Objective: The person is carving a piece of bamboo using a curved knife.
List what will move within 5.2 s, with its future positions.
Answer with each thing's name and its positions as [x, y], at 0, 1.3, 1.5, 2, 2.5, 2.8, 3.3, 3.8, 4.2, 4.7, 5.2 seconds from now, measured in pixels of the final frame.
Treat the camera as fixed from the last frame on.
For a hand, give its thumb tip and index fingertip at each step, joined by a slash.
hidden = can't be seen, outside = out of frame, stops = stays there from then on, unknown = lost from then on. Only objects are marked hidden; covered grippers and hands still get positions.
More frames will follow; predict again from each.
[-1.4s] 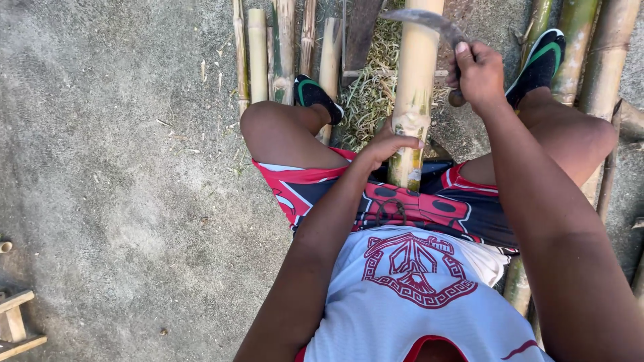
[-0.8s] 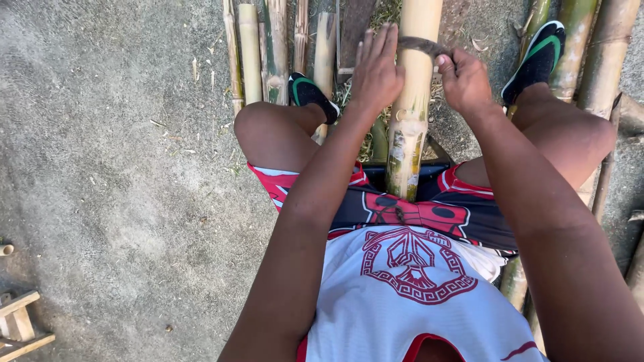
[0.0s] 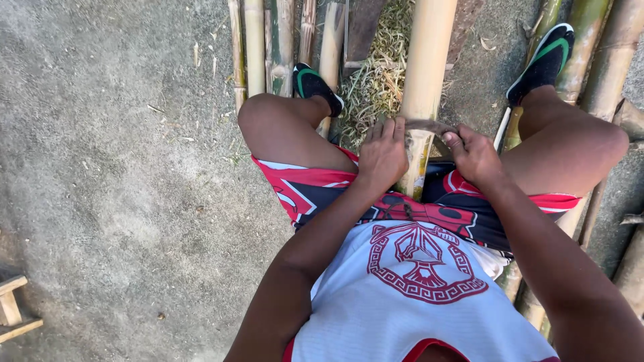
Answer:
curved knife: [435, 127] [433, 120] [439, 86] [441, 86] [441, 69] [438, 70] [437, 91] [437, 98] [454, 64] [447, 43] [443, 39]
left hand: [400, 139]/[399, 114] [402, 141]/[397, 117] [401, 97]/[401, 94] [408, 82]/[403, 81] [401, 74]/[398, 76] [402, 69]/[397, 70] [400, 92]/[398, 92] [398, 93]/[397, 96] [431, 132]/[405, 103] [430, 144]/[402, 101] [401, 42]/[398, 14]
right hand: [449, 129]/[455, 134] [447, 125]/[458, 131] [450, 95]/[459, 99] [454, 95]/[458, 98] [451, 77]/[463, 86] [450, 79]/[463, 85] [453, 95]/[462, 102] [452, 105]/[460, 111] [466, 93]/[459, 110] [465, 54]/[462, 73] [457, 48]/[459, 56]

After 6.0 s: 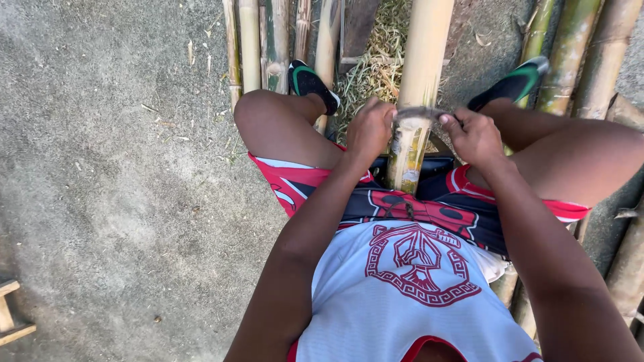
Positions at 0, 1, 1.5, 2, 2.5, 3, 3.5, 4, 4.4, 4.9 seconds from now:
curved knife: [428, 113] [433, 66] [429, 92] [432, 92] [427, 118] [436, 88] [428, 123] [438, 71] [437, 52] [430, 46]
left hand: [394, 110]/[394, 110] [403, 61]/[400, 62] [398, 88]/[393, 92] [395, 92]/[395, 93] [396, 112]/[392, 111] [400, 84]/[398, 87] [398, 116]/[392, 118] [405, 110]/[394, 97] [429, 147]/[394, 106] [396, 68]/[392, 62]
right hand: [444, 118]/[453, 126] [447, 78]/[453, 92] [446, 102]/[453, 112] [445, 103]/[452, 115] [442, 122]/[452, 129] [448, 97]/[456, 106] [443, 126]/[454, 134] [453, 88]/[450, 103] [454, 64]/[455, 79] [445, 53]/[453, 63]

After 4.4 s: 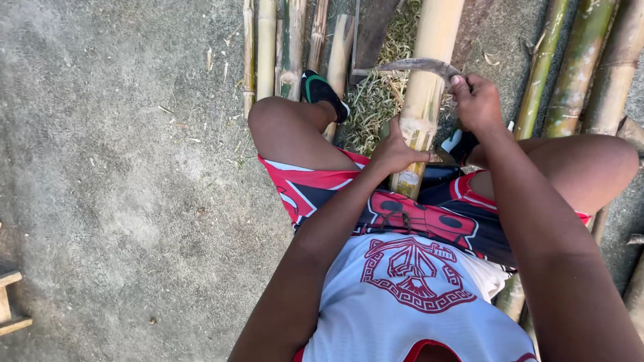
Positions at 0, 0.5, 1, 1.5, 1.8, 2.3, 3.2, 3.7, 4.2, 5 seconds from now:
curved knife: [439, 67] [432, 61] [433, 76] [425, 137] [434, 77] [427, 120] [423, 122] [436, 58] [430, 131] [434, 96]
left hand: [430, 157]/[397, 117] [400, 80]/[396, 75] [395, 76]/[394, 79] [390, 132]/[388, 132] [397, 78]/[396, 80] [393, 115]/[390, 114] [388, 117]/[387, 118] [404, 50]/[401, 51] [398, 128]/[395, 128] [399, 94]/[396, 95]
right hand: [455, 78]/[456, 93] [446, 67]/[454, 78] [446, 83]/[456, 93] [439, 140]/[449, 146] [447, 87]/[457, 95] [440, 124]/[452, 133] [438, 124]/[449, 133] [449, 68]/[456, 76] [443, 134]/[450, 141] [447, 103]/[455, 114]

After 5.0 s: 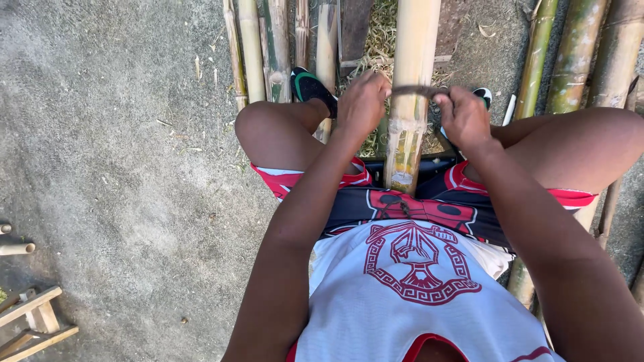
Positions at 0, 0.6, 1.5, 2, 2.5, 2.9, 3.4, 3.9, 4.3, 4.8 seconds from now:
curved knife: [424, 90] [422, 95] [422, 21] [423, 52] [417, 130] [424, 45] [424, 59] [416, 143] [422, 78] [423, 49]
left hand: [386, 92]/[383, 94] [426, 162]/[380, 132] [384, 23]/[380, 21] [390, 49]/[385, 53] [382, 126]/[380, 130] [384, 43]/[382, 47] [386, 58]/[382, 61] [380, 140]/[377, 143] [383, 78]/[381, 80] [389, 43]/[383, 43]
right hand: [438, 97]/[448, 107] [441, 107]/[441, 121] [435, 28]/[446, 36] [437, 58]/[451, 68] [432, 139]/[443, 142] [436, 51]/[445, 60] [436, 64]/[450, 72] [430, 150]/[444, 154] [436, 84]/[445, 91] [438, 55]/[446, 62]

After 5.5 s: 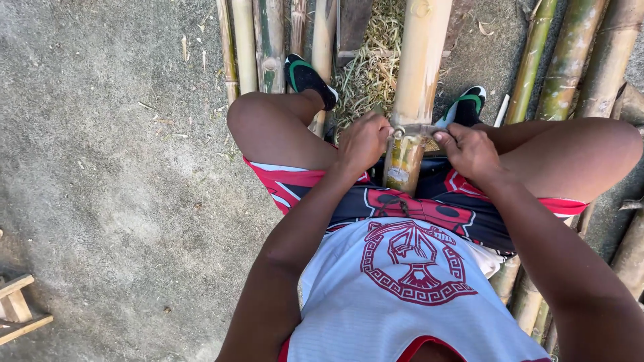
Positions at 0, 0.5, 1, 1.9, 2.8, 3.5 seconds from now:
curved knife: [424, 130] [438, 29] [430, 101] [429, 51] [425, 98] [421, 138]
left hand: [390, 126]/[385, 129] [404, 17]/[402, 15] [398, 94]/[391, 98] [393, 50]/[391, 48] [384, 98]/[384, 98] [387, 139]/[384, 139]
right hand: [437, 132]/[444, 136] [451, 39]/[456, 51] [441, 107]/[452, 117] [443, 60]/[450, 70] [437, 102]/[447, 111] [436, 138]/[445, 142]

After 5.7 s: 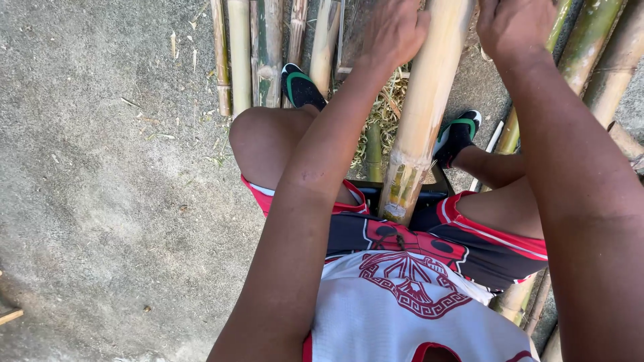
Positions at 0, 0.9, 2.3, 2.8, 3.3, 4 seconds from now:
curved knife: hidden [436, 157] hidden [442, 70] [430, 142] [438, 69]
left hand: [423, 13]/outside [410, 198]/[404, 159] outside [411, 69]/[403, 72] [402, 142]/[395, 142] [405, 68]/[401, 73]

